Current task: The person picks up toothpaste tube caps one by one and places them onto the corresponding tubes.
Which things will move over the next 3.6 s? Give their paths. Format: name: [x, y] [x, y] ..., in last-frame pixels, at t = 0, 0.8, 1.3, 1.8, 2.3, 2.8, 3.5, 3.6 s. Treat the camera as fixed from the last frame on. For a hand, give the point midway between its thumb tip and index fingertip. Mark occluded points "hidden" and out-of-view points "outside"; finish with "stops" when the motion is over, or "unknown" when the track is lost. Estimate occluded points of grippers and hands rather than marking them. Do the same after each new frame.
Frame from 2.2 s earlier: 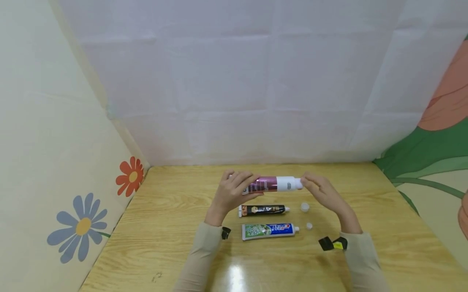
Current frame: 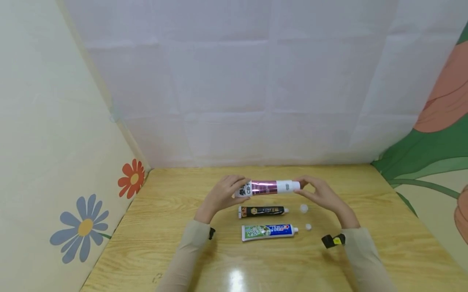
white cap of the pink tube: [296, 186] [295, 185] [293, 187] [291, 189] stops

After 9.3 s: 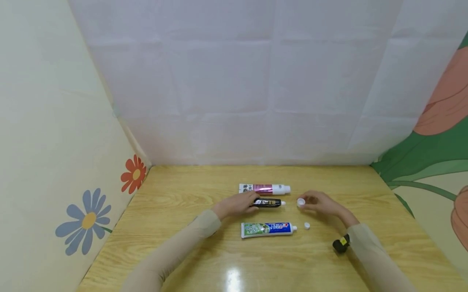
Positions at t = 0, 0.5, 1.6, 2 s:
black toothpaste tube: [261, 203] [261, 199] [261, 193] [261, 190]
large white toothpaste cap: [301, 202] [301, 197] [302, 188] [301, 187]
left hand: [252, 204] [250, 201] [251, 195] [251, 192]
right hand: [292, 204] [292, 199] [293, 189] [292, 187]

